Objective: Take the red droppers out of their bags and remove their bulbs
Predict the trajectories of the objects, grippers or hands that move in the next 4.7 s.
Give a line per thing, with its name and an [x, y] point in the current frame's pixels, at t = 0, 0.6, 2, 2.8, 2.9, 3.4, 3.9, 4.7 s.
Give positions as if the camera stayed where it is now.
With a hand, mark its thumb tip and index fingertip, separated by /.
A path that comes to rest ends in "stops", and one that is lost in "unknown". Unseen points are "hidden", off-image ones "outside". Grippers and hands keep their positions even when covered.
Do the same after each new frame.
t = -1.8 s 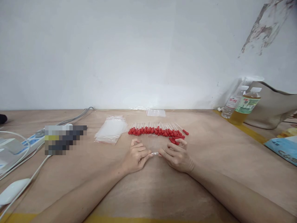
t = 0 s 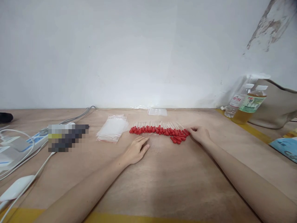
red dropper bulb: [187, 131] [189, 125] [160, 149] [190, 123] [191, 125] [185, 131] hidden hidden
clear dropper tube: [181, 126] [183, 117] [155, 148] [142, 136] [144, 136] [147, 143] hidden hidden
left hand: [149, 146]/[151, 138] [147, 144]/[149, 133] [151, 149]/[153, 149] [137, 142]/[142, 135] [137, 141]/[143, 136] [148, 143]/[149, 142] [146, 142]/[147, 139] [144, 142]/[147, 139]
right hand: [188, 129]/[188, 131] [189, 124]/[190, 125] [161, 149]/[159, 147] [189, 124]/[189, 123] [190, 125]/[190, 125] [185, 130]/[186, 131] [188, 128]/[187, 129] [177, 131]/[177, 134]

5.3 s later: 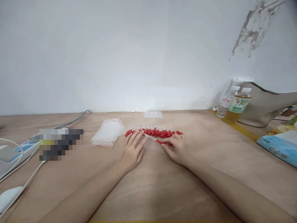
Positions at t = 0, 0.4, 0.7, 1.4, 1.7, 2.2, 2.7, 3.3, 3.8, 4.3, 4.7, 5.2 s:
red dropper bulb: [160, 142] [158, 148] [156, 150] [176, 132] [184, 128] [178, 133] hidden hidden hidden hidden hidden hidden
clear dropper tube: [151, 138] [151, 148] [151, 150] [137, 142] [139, 141] hidden hidden hidden hidden hidden hidden hidden
red dropper bulb: hidden hidden hidden hidden hidden hidden [171, 133] [170, 125] [154, 149] [155, 153] stops
clear dropper tube: hidden hidden hidden hidden hidden hidden [168, 128] [162, 121] [147, 149] [151, 153] stops
left hand: [143, 147]/[148, 137] [150, 147]/[150, 147] [149, 149]/[150, 150] [134, 144]/[138, 141] [135, 144]/[140, 142] [142, 149]/[144, 145] [140, 148]/[143, 146] [139, 145]/[143, 138] [145, 149]/[148, 147] [149, 153]/[150, 152] [150, 155]/[151, 155] [150, 155]/[151, 155]
right hand: [164, 144]/[163, 143] [157, 150]/[156, 143] [156, 151]/[154, 149] [178, 134]/[175, 130] [183, 130]/[185, 126] [179, 134]/[180, 134] [171, 133]/[172, 133] [173, 126]/[172, 129] [161, 149]/[158, 149] [155, 153]/[154, 152] [157, 155]/[155, 152] [159, 154]/[156, 153]

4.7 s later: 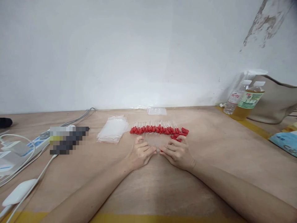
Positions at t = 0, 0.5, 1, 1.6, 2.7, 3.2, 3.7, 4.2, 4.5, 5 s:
red dropper bulb: [161, 151] [161, 151] [161, 149] [161, 148] [172, 136] [183, 129] [183, 129] hidden hidden hidden
clear dropper tube: [156, 151] [157, 151] [156, 149] [156, 147] [144, 142] [142, 138] hidden hidden hidden hidden
red dropper bulb: hidden hidden hidden hidden hidden hidden hidden [177, 128] [179, 128] [173, 121]
clear dropper tube: hidden hidden hidden hidden hidden hidden hidden hidden [176, 122] [168, 115]
left hand: [155, 151]/[156, 151] [155, 151]/[156, 151] [154, 148]/[154, 148] [154, 147]/[150, 151] [142, 144]/[145, 142] [138, 140]/[142, 138] [146, 144]/[147, 139] [145, 144]/[148, 140] [144, 144]/[148, 140] [143, 143]/[145, 133]
right hand: [162, 151]/[160, 149] [164, 151]/[161, 149] [159, 152]/[161, 155] [165, 147]/[161, 147] [174, 140]/[169, 136] [185, 130]/[184, 129] [185, 127]/[183, 126] [177, 129]/[181, 130] [179, 128]/[180, 129] [172, 123]/[172, 120]

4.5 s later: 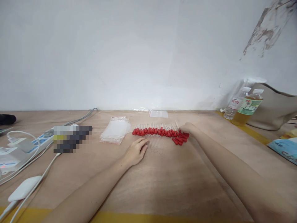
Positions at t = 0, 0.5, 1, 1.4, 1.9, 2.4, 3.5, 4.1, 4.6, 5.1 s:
red dropper bulb: [180, 131] [175, 124] [164, 150] [161, 150] [163, 152] [182, 129] hidden hidden hidden hidden
clear dropper tube: [177, 125] [170, 118] [159, 149] [158, 150] [158, 151] [143, 139] hidden hidden hidden hidden
red dropper bulb: hidden hidden hidden hidden hidden hidden hidden hidden [178, 130] [183, 121]
clear dropper tube: hidden hidden hidden hidden hidden hidden hidden hidden [175, 123] [187, 109]
left hand: [147, 146]/[150, 141] [146, 144]/[148, 134] [156, 151]/[161, 149] [156, 150]/[156, 152] [155, 151]/[156, 154] [141, 143]/[145, 139] [155, 152]/[157, 142] [154, 153]/[157, 142] unknown
right hand: [180, 131]/[181, 132] [174, 126]/[175, 123] [164, 151]/[161, 150] [161, 151]/[161, 151] [164, 153]/[162, 151] [185, 132]/[180, 128] [182, 134]/[185, 134] [179, 126]/[182, 129] [177, 130]/[179, 133] [184, 117]/[182, 119]

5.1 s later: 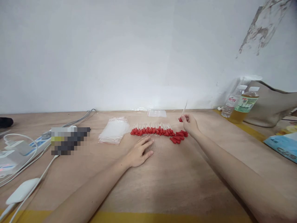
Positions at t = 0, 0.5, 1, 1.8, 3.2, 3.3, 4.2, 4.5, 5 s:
red dropper bulb: [181, 120] [163, 145] [159, 148] [189, 124] [183, 129] [183, 130] hidden hidden hidden
clear dropper tube: [185, 108] [157, 144] [155, 148] [140, 139] hidden hidden hidden hidden hidden
red dropper bulb: hidden hidden hidden hidden hidden hidden [170, 131] [173, 128] [166, 148]
clear dropper tube: hidden hidden hidden hidden hidden hidden hidden [169, 124] [158, 148]
left hand: [152, 152]/[154, 140] [152, 147]/[156, 142] [156, 150]/[155, 151] [136, 142]/[141, 140] [145, 152]/[148, 143] [145, 151]/[148, 143] [144, 150]/[146, 138] [144, 149]/[146, 138] [153, 151]/[158, 143]
right hand: [182, 116]/[180, 118] [165, 146]/[163, 145] [160, 149]/[158, 148] [188, 126]/[186, 123] [182, 127]/[182, 129] [183, 126]/[183, 128] [169, 128]/[172, 133] [173, 125]/[174, 130] [167, 150]/[165, 149]

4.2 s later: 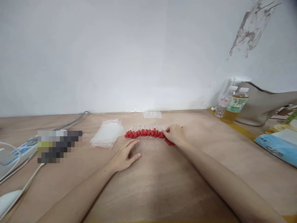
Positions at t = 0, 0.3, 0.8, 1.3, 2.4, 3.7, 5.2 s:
red dropper bulb: [165, 133] [168, 129] [160, 151] [156, 151] [159, 159] [175, 127] hidden
clear dropper tube: hidden [164, 126] [153, 151] [153, 150] [153, 159] [139, 148] hidden
left hand: [139, 154]/[140, 141] [138, 153]/[141, 141] [148, 154]/[152, 146] [152, 153]/[155, 150] [145, 160]/[151, 157] [138, 152]/[141, 145] [127, 146]/[127, 143]
right hand: [164, 130]/[167, 135] [168, 126]/[169, 131] [161, 153]/[160, 152] [155, 155]/[151, 148] [164, 161]/[157, 156] [176, 128]/[176, 129] [165, 130]/[169, 132]

